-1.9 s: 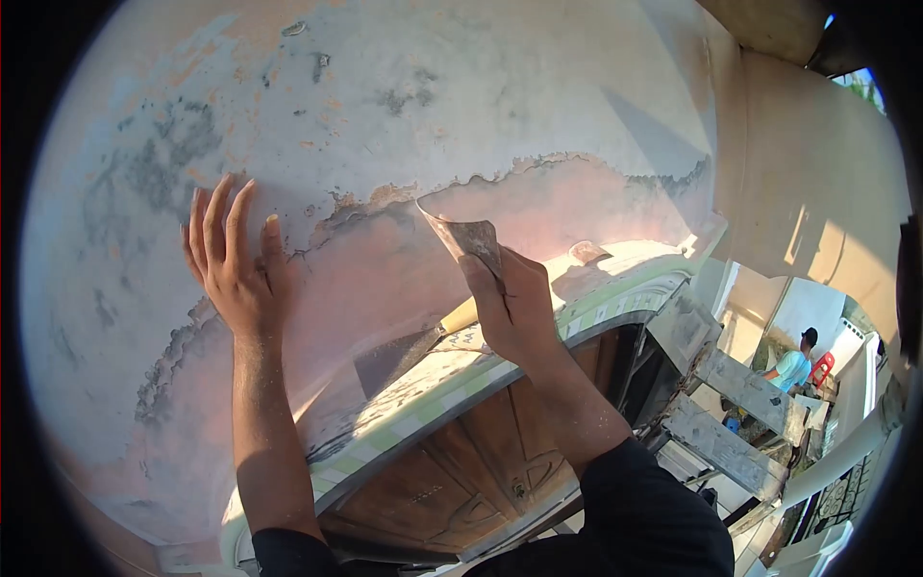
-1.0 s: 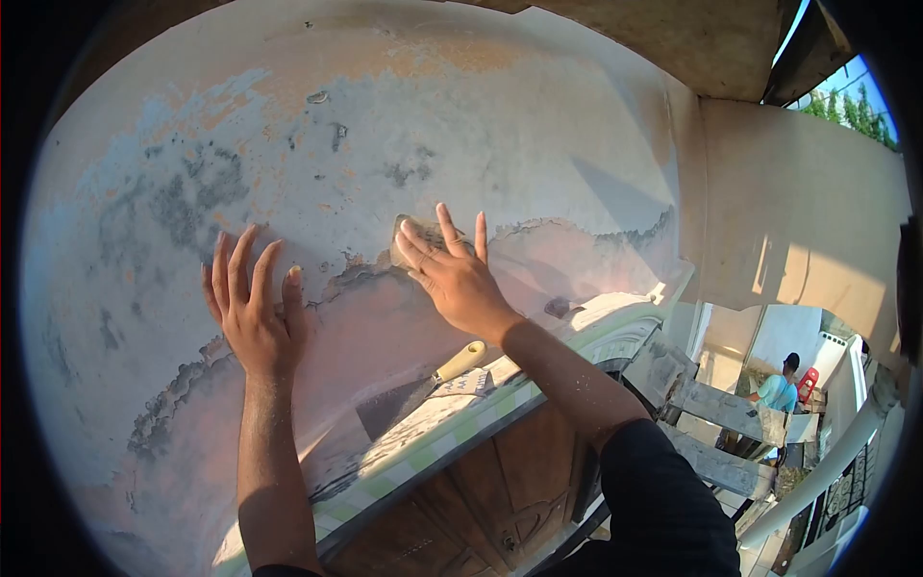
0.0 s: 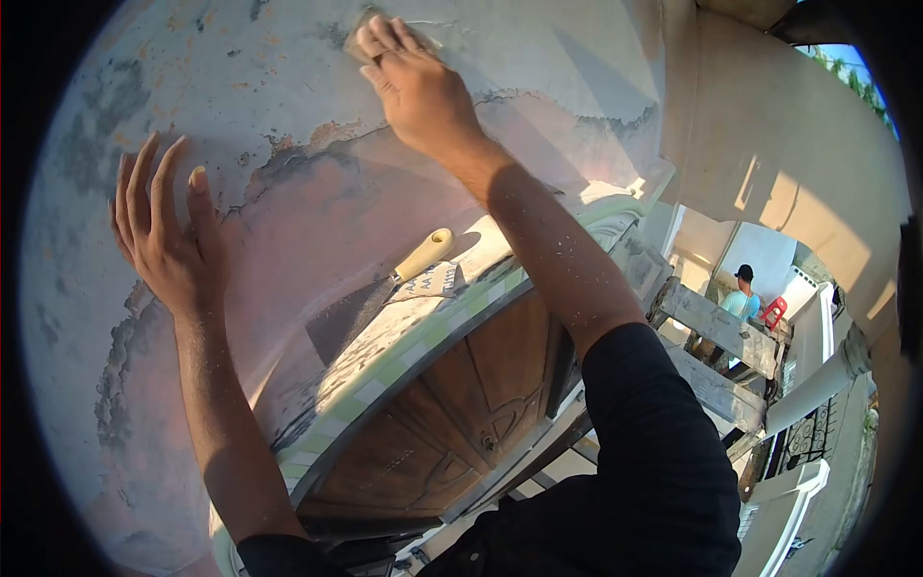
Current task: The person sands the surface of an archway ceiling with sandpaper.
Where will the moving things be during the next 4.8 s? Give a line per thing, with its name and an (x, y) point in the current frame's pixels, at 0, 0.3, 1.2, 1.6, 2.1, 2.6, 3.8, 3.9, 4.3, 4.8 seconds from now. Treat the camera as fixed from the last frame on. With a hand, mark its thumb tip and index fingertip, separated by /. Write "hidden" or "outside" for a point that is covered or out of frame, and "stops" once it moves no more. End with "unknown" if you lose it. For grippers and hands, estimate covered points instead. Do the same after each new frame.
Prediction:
worn sandpaper sheet with printed backing: (375, 36) (549, 63) (486, 92) (416, 127) (414, 104) (452, 62) (314, 175) (394, 153) (314, 200) (357, 178)
left hand: (194, 167)/(180, 141) (181, 179)/(160, 139) (220, 181)/(204, 132) (234, 186)/(215, 131) (197, 172)/(170, 137) (271, 233)/(227, 181) (220, 259)/(166, 197) (197, 266)/(146, 207) (157, 275)/(113, 219) (166, 265)/(126, 235)
right hand: (366, 72)/(366, 41) (518, 64)/(517, 74) (482, 112)/(475, 91) (421, 153)/(397, 124) (430, 118)/(403, 98) (451, 84)/(428, 60) (338, 185)/(295, 200) (403, 171)/(372, 167) (327, 222)/(305, 221) (369, 203)/(345, 210)

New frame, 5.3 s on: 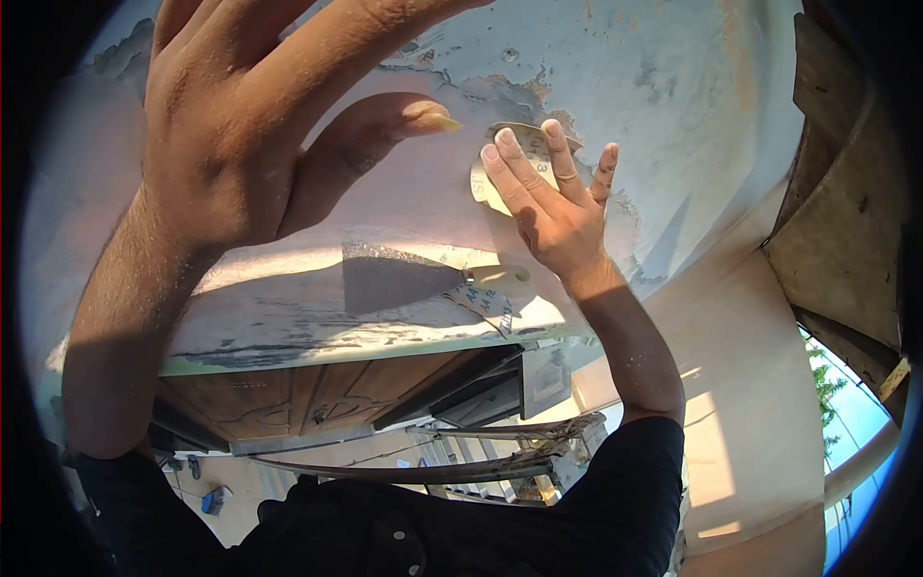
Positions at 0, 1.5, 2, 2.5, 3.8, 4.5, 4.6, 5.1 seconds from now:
worn sandpaper sheet with printed backing: (519, 166) (526, 133) (490, 120) (565, 170) (536, 118) (587, 192) (557, 165) (550, 161)
right hand: (505, 186)/(486, 154) (523, 152)/(484, 120) (491, 146)/(443, 124) (542, 175)/(514, 153) (523, 162)/(507, 123) (578, 209)/(569, 181) (548, 200)/(535, 170) (543, 196)/(522, 165)

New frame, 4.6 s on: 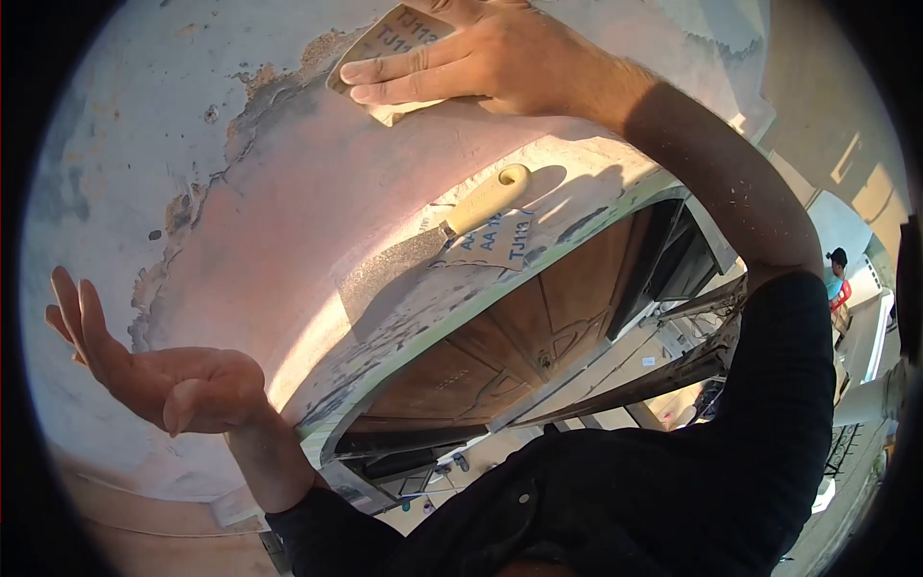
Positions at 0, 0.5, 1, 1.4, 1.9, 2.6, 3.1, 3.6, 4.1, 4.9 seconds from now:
worn sandpaper sheet with printed backing: (397, 61) (362, 81) (405, 84) (472, 63) (394, 76) (250, 186) (668, 91) (822, 270) (820, 274) (815, 276)
left hand: (165, 430)/(89, 271) (177, 366)/(122, 240) (128, 326)/(102, 248) (182, 335)/(139, 261) (221, 314)/(152, 224) (205, 358)/(134, 286) (290, 374)/(212, 320) (383, 391)/(255, 334) (363, 359)/(260, 328) (704, 396)/(703, 327)
right hand: (435, 93)/(383, 91) (401, 110)/(348, 117) (407, 112)/(359, 117) (479, 97)/(425, 86) (413, 104)/(365, 100) (289, 192)/(246, 204) (697, 127)/(702, 107) (824, 283)/(823, 279) (821, 286)/(819, 277) (814, 289)/(816, 296)

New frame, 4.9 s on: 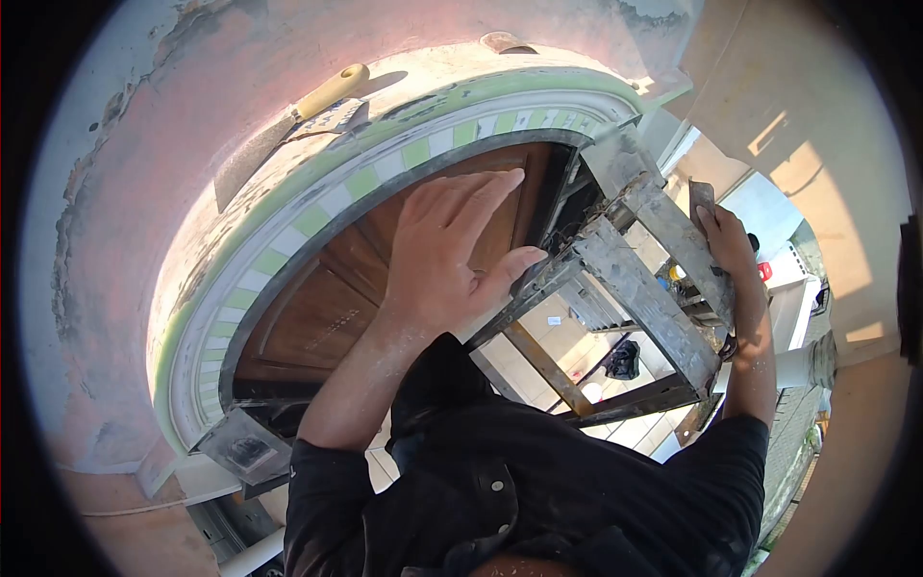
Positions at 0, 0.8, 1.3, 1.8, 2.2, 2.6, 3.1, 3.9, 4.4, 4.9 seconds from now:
worn sandpaper sheet with printed backing: (702, 201) (712, 216) (706, 232) (709, 229) (711, 232) (716, 234) (718, 232) (717, 223) stops
left hand: (533, 255)/(512, 173) (600, 240)/(597, 195) (607, 239)/(599, 207) (645, 120)/(612, 85) (496, 102)/(498, 47) (477, 126)/(483, 74) (463, 107)/(492, 55) (474, 98)/(497, 46) stops
right hand: (701, 211)/(706, 222) (708, 223)/(710, 244) (706, 241)/(702, 232) (707, 229)/(703, 232) (712, 246)/(708, 240) (712, 239)/(710, 244) (714, 237)/(711, 236) (712, 228)/(711, 225) (710, 224)/(709, 229) (710, 223)/(710, 232)

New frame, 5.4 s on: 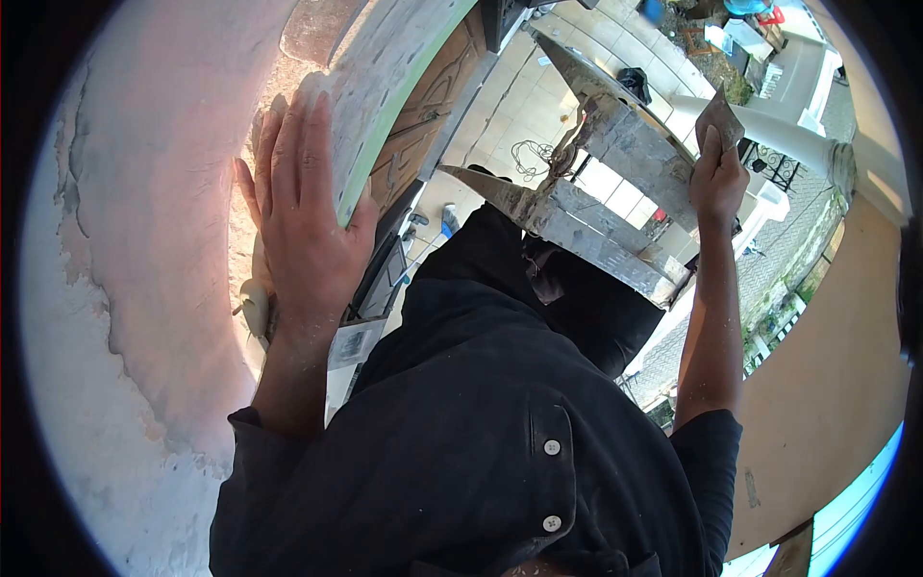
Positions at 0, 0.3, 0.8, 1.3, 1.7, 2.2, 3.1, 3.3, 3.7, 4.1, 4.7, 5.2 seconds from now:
worn sandpaper sheet with printed backing: (718, 124) (716, 122) (712, 118) (706, 117) (708, 118) (691, 114) (697, 133) (697, 132) (691, 130) (676, 117) (675, 124) (627, 60)
left hand: (356, 188)/(328, 98) (360, 185)/(327, 100) (565, 205)/(534, 156) (589, 165)/(560, 175) (589, 163)/(556, 166) (584, 167)/(552, 169) (586, 170)/(552, 174) (587, 176)/(554, 177) (584, 176)/(532, 138) (371, 175)/(348, 104) (366, 174)/(344, 104) (370, 174)/(351, 84)
right hand: (708, 132)/(707, 138) (707, 128)/(708, 128) (706, 128)/(704, 139) (700, 124)/(698, 142) (702, 128)/(700, 133) (685, 132)/(683, 139) (690, 142)/(686, 138) (694, 142)/(689, 137) (689, 147)/(682, 134) (672, 130)/(666, 129) (668, 129)/(668, 132) (617, 68)/(618, 60)

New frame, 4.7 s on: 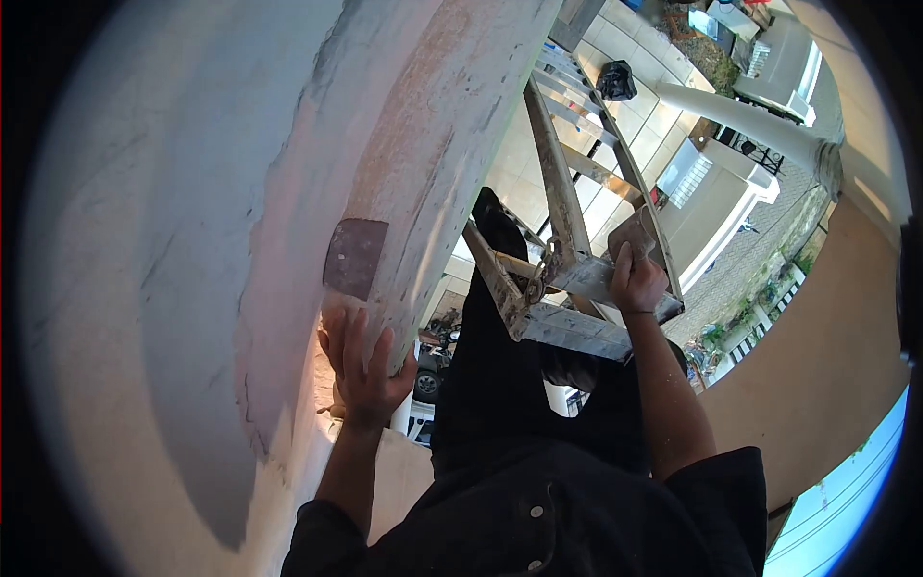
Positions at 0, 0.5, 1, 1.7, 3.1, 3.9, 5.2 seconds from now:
worn sandpaper sheet with printed backing: (632, 238) (587, 216) (585, 215) (780, 158) outside (383, 240) (249, 291)
left hand: (403, 348)/(386, 332) (407, 351)/(390, 329) (407, 349)/(389, 327) (409, 351)/(392, 325) (410, 348)/(360, 320) (421, 349)/(351, 323) (217, 451)/(150, 354)
right hand: (624, 247)/(625, 244) (578, 226)/(580, 214) (574, 224)/(576, 220) (775, 170)/(754, 159) unknown

